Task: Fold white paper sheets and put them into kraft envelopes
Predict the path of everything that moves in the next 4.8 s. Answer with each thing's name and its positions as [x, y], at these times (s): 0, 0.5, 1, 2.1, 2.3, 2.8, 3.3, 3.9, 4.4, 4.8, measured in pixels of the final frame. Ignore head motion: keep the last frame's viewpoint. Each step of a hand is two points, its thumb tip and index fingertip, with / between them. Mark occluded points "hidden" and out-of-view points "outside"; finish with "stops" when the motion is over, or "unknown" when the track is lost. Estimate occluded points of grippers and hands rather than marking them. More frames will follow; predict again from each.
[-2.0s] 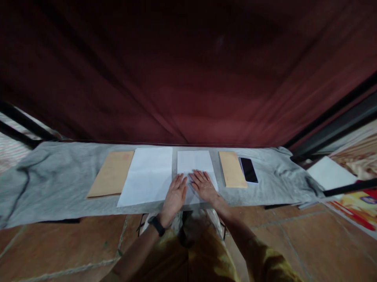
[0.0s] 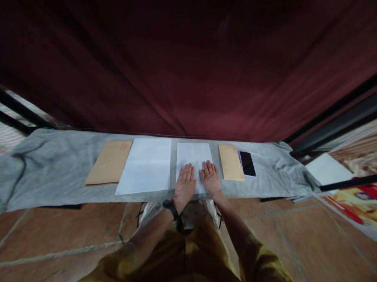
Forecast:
small white paper sheet: [195, 165] [195, 165] [195, 165] [195, 165] [195, 165] [195, 165] [195, 165] [195, 165] [196, 167] [195, 175]
left hand: [196, 181]/[193, 169] [192, 193]/[189, 179] [187, 194]/[188, 183] [190, 159]/[186, 150] [192, 179]/[192, 168] [192, 194]/[198, 184] [193, 193]/[200, 185] [193, 194]/[198, 186] [186, 191]/[195, 185] [181, 201]/[184, 202]
right hand: [202, 172]/[204, 163] [205, 176]/[205, 167] [207, 188]/[207, 177] [202, 193]/[200, 181] [203, 193]/[200, 181] [204, 193]/[200, 183] [203, 194]/[200, 184] [204, 195]/[200, 184] [211, 190]/[204, 186] [214, 198]/[210, 195]

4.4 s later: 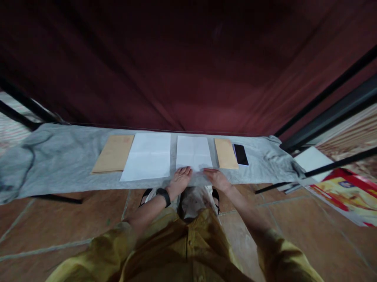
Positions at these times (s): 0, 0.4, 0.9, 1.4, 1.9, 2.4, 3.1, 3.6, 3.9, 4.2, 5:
small white paper sheet: [193, 157] [192, 164] [192, 169] [192, 160] [191, 157] stops
left hand: [185, 178]/[193, 173] [181, 186]/[183, 187] [176, 186]/[185, 178] [179, 166]/[177, 171] [178, 155]/[176, 158] [179, 152]/[175, 154] [179, 151]/[175, 153] [179, 150]/[174, 153] stops
right hand: [207, 177]/[201, 174] [210, 183]/[206, 181] [208, 184]/[203, 178] [209, 168]/[206, 171] [207, 158]/[208, 162] [207, 155]/[209, 159] [207, 154]/[209, 158] [206, 153]/[209, 157] [206, 154]/[210, 155] [204, 155]/[207, 153] [191, 161]/[193, 154]

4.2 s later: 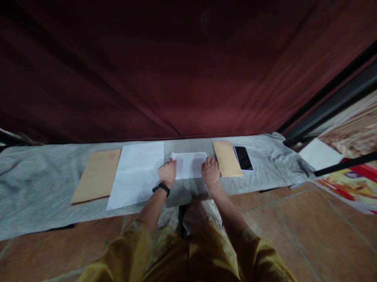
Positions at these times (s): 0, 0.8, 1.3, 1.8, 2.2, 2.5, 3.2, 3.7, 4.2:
left hand: [175, 162]/[171, 163] [173, 164]/[170, 161] [192, 173]/[189, 163] [188, 175]/[183, 164] [190, 175]/[184, 164] [188, 173]/[184, 164] [189, 167]/[185, 157] [189, 177]/[186, 167] [189, 183]/[187, 172]
right hand: [204, 164]/[206, 160] [190, 172]/[191, 163] [192, 174]/[191, 163] [195, 172]/[197, 163] [200, 170]/[202, 161] [193, 164]/[193, 156] stops

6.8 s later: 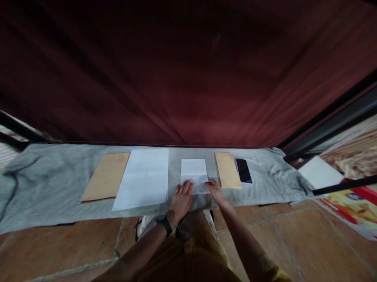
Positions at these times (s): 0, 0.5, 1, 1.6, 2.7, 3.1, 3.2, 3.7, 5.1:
left hand: [189, 196]/[194, 186] [188, 196]/[193, 188] [188, 196]/[194, 187] [187, 196]/[193, 188] [192, 203]/[194, 192] [188, 198]/[193, 190] [188, 197]/[194, 190] [188, 197]/[191, 193] [184, 178]/[182, 181]
right hand: [204, 182]/[203, 183] [189, 182]/[185, 177] [189, 170]/[186, 163] [193, 189]/[191, 180] [197, 199]/[194, 188] [197, 199]/[193, 187] [197, 199]/[194, 187] [202, 195]/[197, 191] [206, 179]/[206, 180]

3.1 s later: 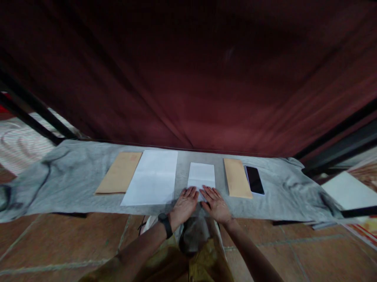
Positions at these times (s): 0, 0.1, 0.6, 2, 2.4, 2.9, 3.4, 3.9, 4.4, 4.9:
left hand: [194, 201]/[199, 194] [194, 200]/[200, 193] [193, 200]/[197, 197] [191, 181]/[188, 183] [190, 177]/[188, 179] [187, 181]/[188, 182] [188, 177]/[187, 179] [188, 174]/[187, 175] stops
right hand: [203, 203]/[200, 191] [203, 203]/[200, 191] [208, 199]/[204, 195] [213, 184]/[214, 185] [212, 181]/[214, 184] [212, 180]/[214, 184] [213, 178]/[214, 182] [213, 178]/[214, 179] stops

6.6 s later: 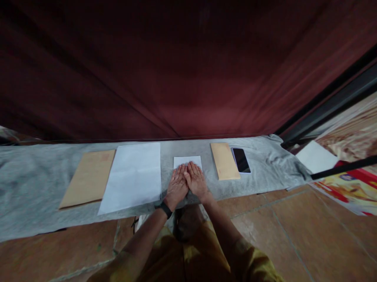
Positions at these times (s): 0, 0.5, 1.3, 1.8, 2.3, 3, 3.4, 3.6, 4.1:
small white paper sheet: [187, 165] [187, 166] [187, 166] [190, 159] [185, 171] [186, 178] stops
left hand: [187, 182]/[189, 169] [183, 177]/[177, 166] [182, 163]/[182, 160] [184, 165]/[185, 162] [171, 168]/[177, 169] [179, 189]/[179, 179] [194, 206]/[186, 187] [193, 208]/[186, 188] [191, 206]/[187, 188]
right hand: [186, 175]/[188, 165] [190, 175]/[192, 165] [191, 174]/[193, 164] [204, 168]/[198, 162] [197, 180]/[188, 170] [187, 188]/[186, 177] [189, 190]/[188, 178] [193, 192]/[195, 178] [194, 198]/[194, 184]

